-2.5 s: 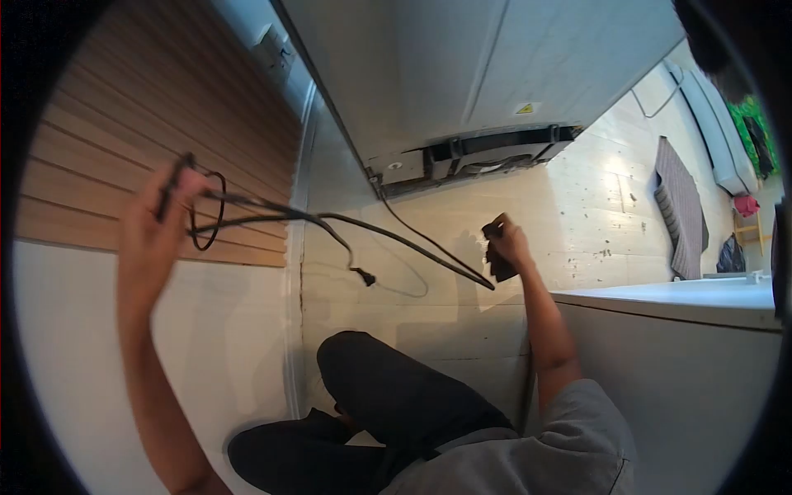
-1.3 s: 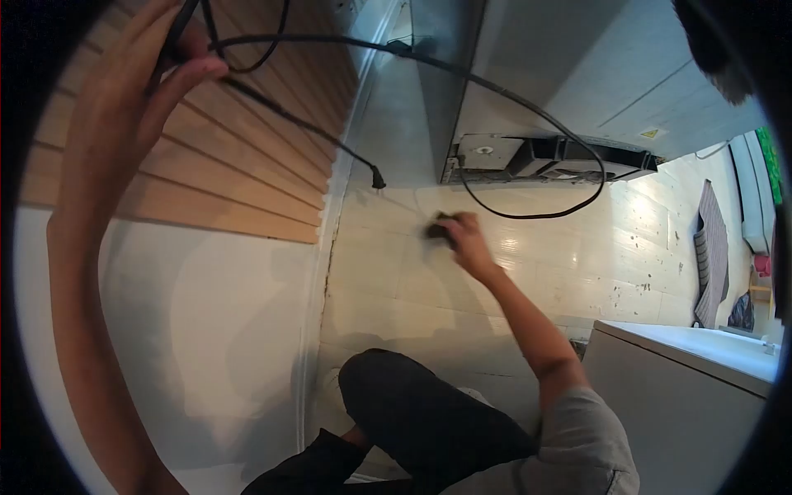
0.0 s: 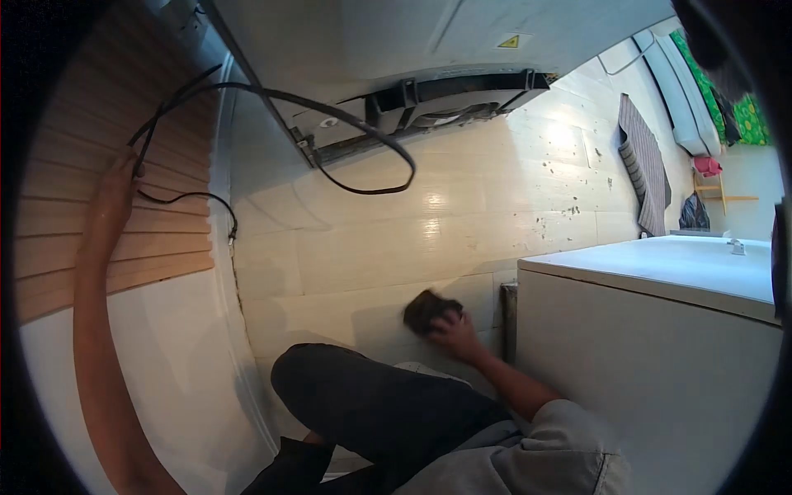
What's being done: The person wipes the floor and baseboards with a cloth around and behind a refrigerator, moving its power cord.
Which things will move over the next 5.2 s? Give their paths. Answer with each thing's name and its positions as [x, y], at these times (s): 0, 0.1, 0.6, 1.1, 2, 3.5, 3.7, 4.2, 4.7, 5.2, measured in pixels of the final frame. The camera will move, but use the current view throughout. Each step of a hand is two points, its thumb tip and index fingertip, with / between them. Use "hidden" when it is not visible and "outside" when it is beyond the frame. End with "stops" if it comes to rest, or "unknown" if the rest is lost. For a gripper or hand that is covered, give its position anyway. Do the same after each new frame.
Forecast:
dark brown cloth: [429, 312] [432, 316] [398, 303] [494, 210] [280, 318] [410, 215] [274, 261] [325, 204] [507, 183] [531, 208]
black refrigerator power cord: [235, 87] [234, 91] [234, 158] [230, 184] stops
left hand: [130, 178]/[133, 154] [141, 172]/[144, 150] [134, 155]/[127, 125] [166, 273]/[162, 230] [215, 391]/[198, 363] [194, 408]/[175, 381] [194, 409]/[175, 384] [209, 408]/[192, 379] [222, 410]/[203, 384] [210, 412]/[190, 386]
right hand: [445, 328]/[437, 322] [445, 330]/[441, 324] [421, 326]/[414, 318] [484, 235]/[486, 225] [298, 336]/[284, 336] [397, 231]/[397, 211] [275, 283]/[266, 271] [338, 229]/[321, 223] [494, 183]/[499, 164] [504, 202]/[506, 200]

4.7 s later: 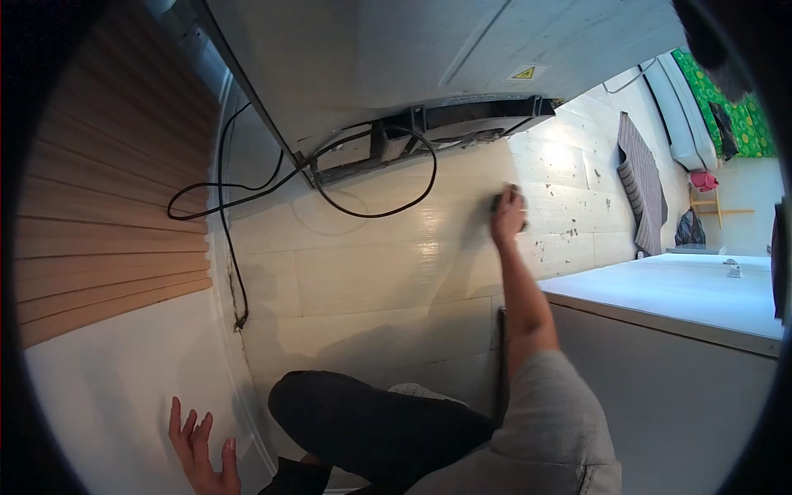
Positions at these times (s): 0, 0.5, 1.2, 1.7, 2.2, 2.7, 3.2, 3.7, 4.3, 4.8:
dark brown cloth: [509, 208] [532, 233] [264, 338] [477, 252] [481, 311] [491, 268] [378, 251] [456, 191] [485, 194] [401, 222]
left hand: [229, 441]/[209, 416] [218, 444]/[197, 420] [209, 441]/[190, 415] [216, 444]/[202, 416] [229, 423]/[216, 394] [232, 430]/[217, 399] [233, 437]/[217, 407] [229, 446]/[210, 421] [231, 455]/[211, 432] [211, 414]/[190, 383]
right hand: [496, 208]/[501, 189] [505, 227]/[507, 224] [288, 359]/[274, 358] [469, 265]/[465, 260] [470, 323]/[474, 314] [481, 281]/[487, 264] [376, 280]/[370, 261] [447, 214]/[445, 194] [471, 206]/[468, 193] [404, 243]/[397, 221]

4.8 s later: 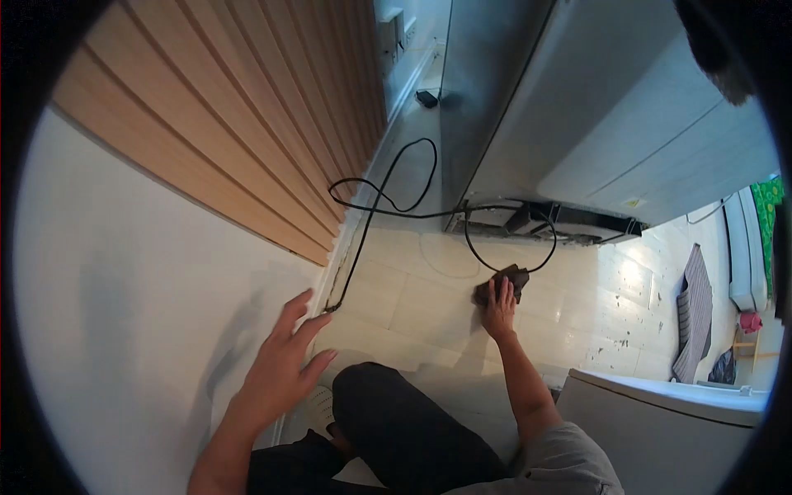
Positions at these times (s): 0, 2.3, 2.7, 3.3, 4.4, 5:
dark brown cloth: [502, 285] [455, 256] [362, 283] [553, 293] [507, 355] [446, 343]
black refrigerator power cord: [375, 210] [381, 205] [366, 222] [439, 267] [344, 222] [374, 225]
left hand: [331, 353]/[327, 320] [208, 372]/[225, 348] [186, 425]/[192, 396] [201, 430]/[208, 402] [276, 365]/[290, 332] [339, 335]/[340, 315]
right hand: [498, 303]/[500, 282] [437, 260]/[444, 248] [365, 317]/[362, 307] [551, 308]/[547, 292] [491, 365]/[499, 349] [443, 350]/[452, 334]

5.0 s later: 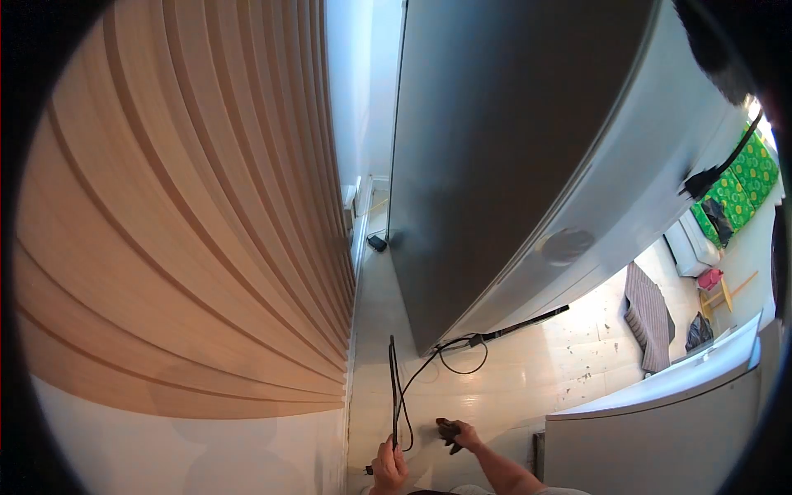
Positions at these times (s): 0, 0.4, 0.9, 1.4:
dark brown cloth: [449, 433] [460, 444] [627, 358] hidden
black refrigerator power cord: [402, 396] [408, 414] [459, 433] hidden
left hand: [394, 454]/[389, 443] [413, 484]/[385, 462] outside/[437, 472] unknown
right hand: [449, 438]/[451, 426] [477, 454]/[467, 438] [645, 401]/[674, 376] unknown

